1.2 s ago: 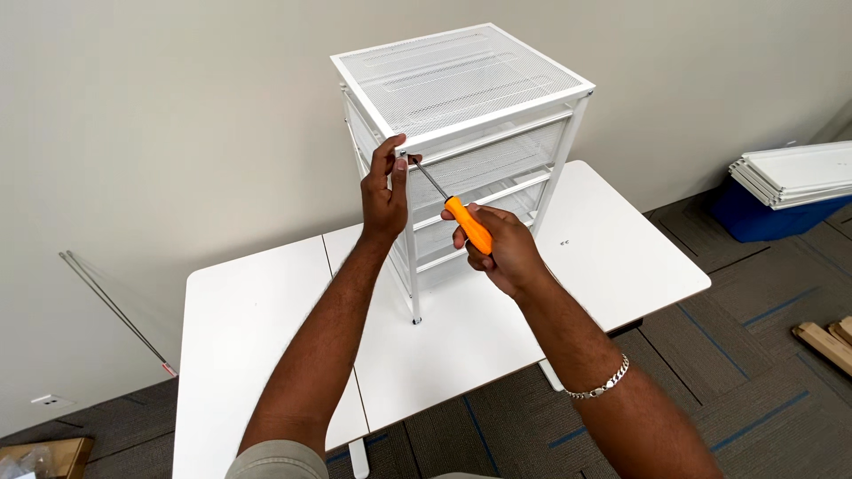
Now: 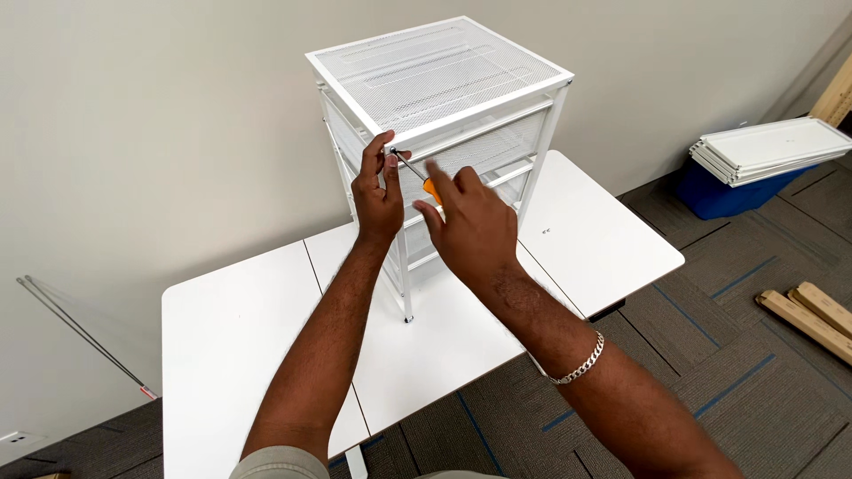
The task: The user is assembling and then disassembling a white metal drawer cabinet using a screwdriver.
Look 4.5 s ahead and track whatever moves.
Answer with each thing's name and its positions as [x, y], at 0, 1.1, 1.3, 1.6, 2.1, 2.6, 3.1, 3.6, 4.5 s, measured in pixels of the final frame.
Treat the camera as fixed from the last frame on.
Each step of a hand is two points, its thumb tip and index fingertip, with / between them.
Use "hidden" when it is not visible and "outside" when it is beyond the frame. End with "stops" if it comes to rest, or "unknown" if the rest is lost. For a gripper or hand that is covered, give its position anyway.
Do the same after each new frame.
orange-handled screwdriver: [431, 186] [427, 183] [434, 185] [438, 184] [443, 200] [438, 189] [427, 189] [431, 182] [425, 188]
right hand: [421, 203]/[432, 167] [442, 204]/[432, 188] [436, 196]/[462, 182] [443, 198]/[455, 187] [452, 224]/[449, 198] [444, 206]/[450, 191] [432, 200]/[437, 193] [436, 203]/[432, 169] [435, 210]/[421, 201]

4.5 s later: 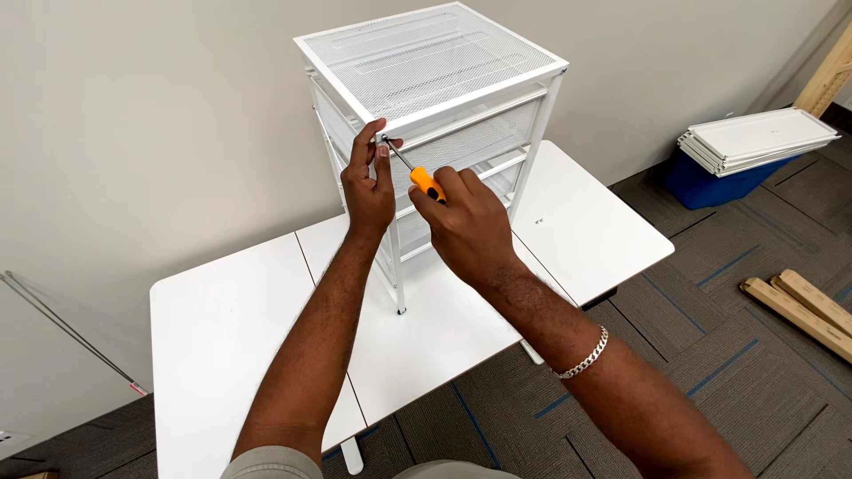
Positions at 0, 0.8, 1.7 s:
right hand: [430, 200]/[416, 190] [416, 194]/[422, 150] [426, 195]/[416, 172]

